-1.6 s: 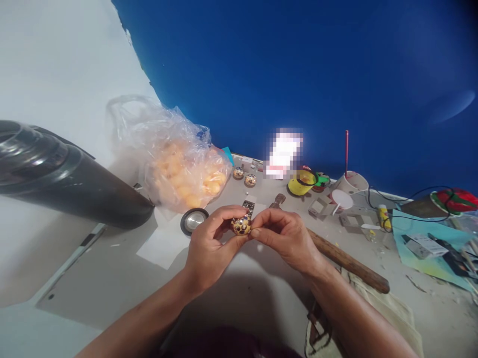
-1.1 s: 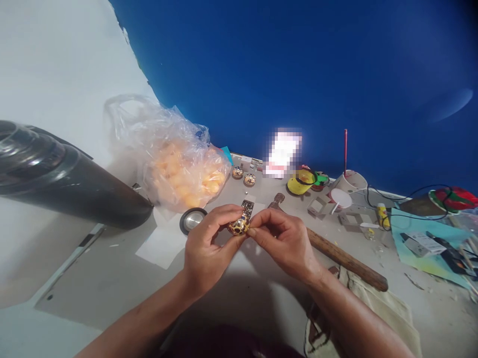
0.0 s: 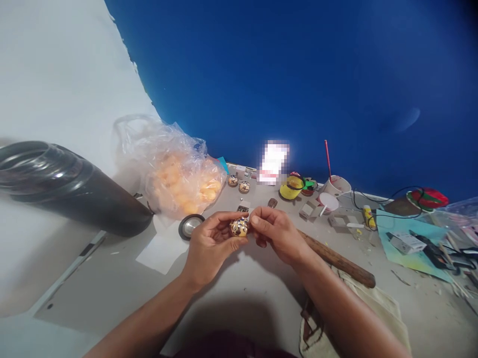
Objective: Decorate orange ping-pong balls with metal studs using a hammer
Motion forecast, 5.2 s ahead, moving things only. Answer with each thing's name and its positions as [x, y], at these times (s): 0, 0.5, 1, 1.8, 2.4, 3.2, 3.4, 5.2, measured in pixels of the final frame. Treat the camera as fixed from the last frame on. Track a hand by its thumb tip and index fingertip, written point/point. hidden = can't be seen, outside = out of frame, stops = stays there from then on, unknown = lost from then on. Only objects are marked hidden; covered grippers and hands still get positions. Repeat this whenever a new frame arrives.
studded orange ping-pong ball: [239, 228] [242, 226] [238, 223] [241, 229] [241, 231] [244, 228] [243, 229] [220, 208]
wooden-handled claw hammer: [317, 247] [317, 247] [294, 232] [298, 233] [303, 233] [309, 225] [308, 224] [319, 244]
left hand: [250, 237]/[242, 218] [244, 227]/[249, 216] [234, 215]/[245, 217] [252, 236]/[249, 219] [250, 240]/[246, 223] [253, 240]/[249, 223] [252, 240]/[246, 222] [219, 206]/[221, 201]
right hand: [249, 220]/[251, 230] [261, 210]/[268, 220] [280, 228]/[283, 220] unknown

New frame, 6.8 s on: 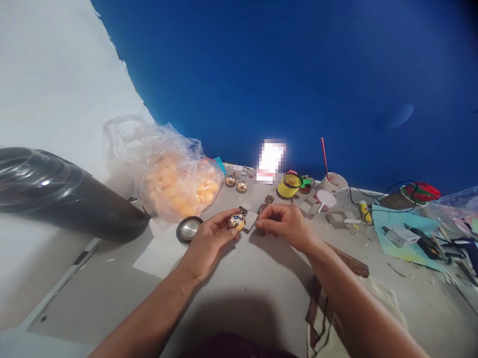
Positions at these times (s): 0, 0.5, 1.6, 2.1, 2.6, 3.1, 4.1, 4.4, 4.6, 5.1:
studded orange ping-pong ball: [237, 223] [244, 229] [243, 234] [244, 234] [242, 235] [242, 236] [244, 235] [243, 235] [239, 236] [241, 240]
small metal stud: [257, 223] [262, 227] [252, 237] [253, 237] [251, 237] [250, 238] [255, 233] [255, 233] [253, 235] [252, 236]
left hand: [243, 230]/[240, 211] [248, 233]/[247, 218] [252, 242]/[248, 225] [253, 242]/[248, 225] [252, 242]/[247, 226] [249, 242]/[246, 226] [253, 243]/[248, 224] [251, 240]/[250, 224] [248, 242]/[249, 229] [244, 243]/[250, 235]
right hand: [256, 224]/[260, 226] [263, 225]/[262, 228] [252, 238]/[253, 239] [253, 239]/[252, 239] [251, 239]/[252, 241] [250, 240]/[252, 241] [257, 236]/[260, 231] [258, 235]/[258, 233] [257, 236]/[255, 233] [255, 239]/[253, 236]

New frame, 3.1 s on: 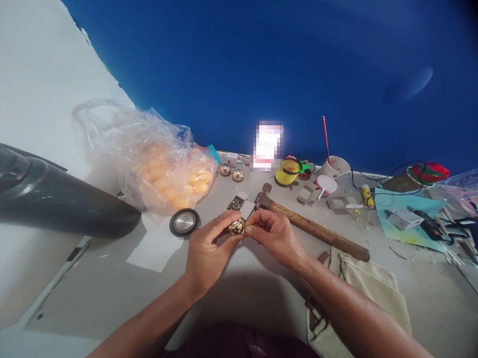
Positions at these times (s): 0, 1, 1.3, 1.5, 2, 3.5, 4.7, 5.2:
studded orange ping-pong ball: [237, 227] [239, 226] [238, 226] [234, 227] [235, 232] [236, 233] [237, 236] [238, 232]
left hand: [244, 233]/[240, 217] [248, 234]/[243, 214] [246, 231]/[245, 214] [243, 233]/[244, 219] [239, 234]/[245, 225] [239, 236]/[247, 228] [236, 238]/[245, 227] [244, 232]/[247, 221]
right hand: [245, 231]/[248, 232] [251, 227]/[255, 221] [252, 226]/[253, 223] [252, 227]/[250, 223] [250, 230]/[248, 226] [244, 233]/[251, 229] [243, 235]/[256, 228] [244, 234]/[249, 229]

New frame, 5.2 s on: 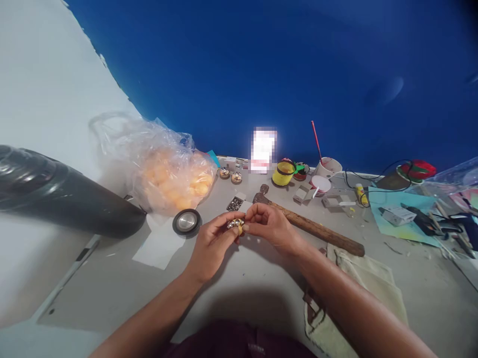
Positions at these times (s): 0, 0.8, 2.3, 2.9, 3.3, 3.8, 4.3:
small metal stud: [244, 224] [250, 215] [246, 219] [245, 219] stops
left hand: [242, 227]/[244, 217] [244, 233]/[237, 217] [242, 229]/[239, 211] [239, 224]/[239, 210] [239, 227]/[237, 211] stops
right hand: [241, 229]/[246, 224] [250, 216]/[250, 216] [248, 221]/[248, 221] [246, 221]/[247, 221] [246, 221]/[246, 226] [245, 223]/[244, 227] [245, 225]/[245, 229]

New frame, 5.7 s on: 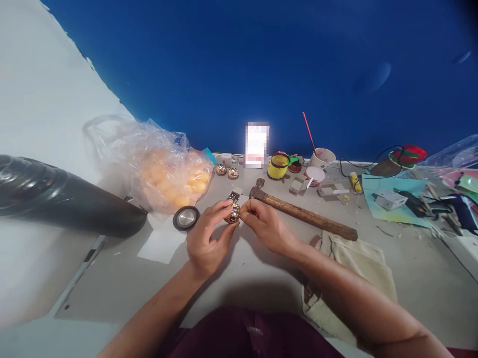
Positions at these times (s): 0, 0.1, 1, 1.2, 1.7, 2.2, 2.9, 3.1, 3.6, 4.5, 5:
studded orange ping-pong ball: [234, 212] [233, 211] [228, 215] [228, 212] [226, 214] [230, 213] [233, 215] [232, 215] [233, 214] [200, 235] [201, 278]
wooden-handled claw hammer: [300, 213] [300, 213] [307, 216] [306, 214] [281, 207] [284, 198] [283, 206] [281, 206] [288, 198] [317, 222] [319, 227]
left hand: [234, 222]/[231, 211] [234, 223]/[231, 211] [228, 212]/[231, 207] [233, 216]/[232, 204] [237, 222]/[230, 208] [237, 221]/[234, 204] [240, 221]/[235, 207] [239, 221]/[235, 205] [237, 218]/[235, 205] [218, 239]/[215, 242] [199, 283]/[206, 290]
right hand: [238, 215]/[245, 222] [240, 214]/[244, 220] [265, 204]/[270, 199] [268, 198]/[272, 199] [254, 211]/[251, 205] [261, 203]/[254, 196] [256, 209]/[254, 201] [256, 209]/[256, 205] [259, 205]/[260, 203] [271, 208]/[276, 202] [270, 208]/[276, 205]

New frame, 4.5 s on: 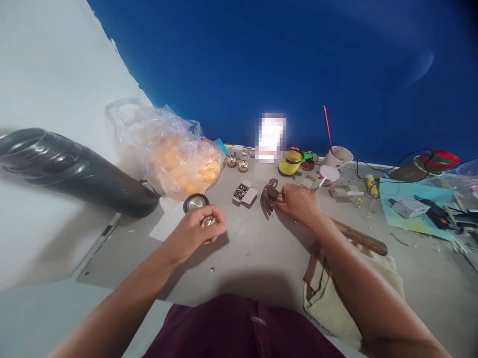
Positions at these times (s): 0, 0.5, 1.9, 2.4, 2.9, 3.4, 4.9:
studded orange ping-pong ball: [209, 222] [206, 263] hidden [242, 190] [259, 182] [263, 179] [263, 183]
wooden-handled claw hammer: [327, 221] [329, 226] [334, 224] [336, 212] stops
small metal stud: [212, 270] [214, 268] hidden [259, 192] [274, 180] [280, 178] [274, 182]
left hand: [226, 227]/[223, 229] [204, 267]/[211, 274] [224, 229]/[229, 236] [262, 196]/[250, 193] [259, 177]/[268, 171] [270, 187]/[269, 171] [267, 190]/[266, 175]
right hand: [279, 203]/[284, 198] [278, 203]/[284, 200] [279, 203]/[282, 198] [259, 198]/[254, 197] [274, 183]/[276, 186] [279, 181]/[277, 187] [269, 186]/[273, 195]

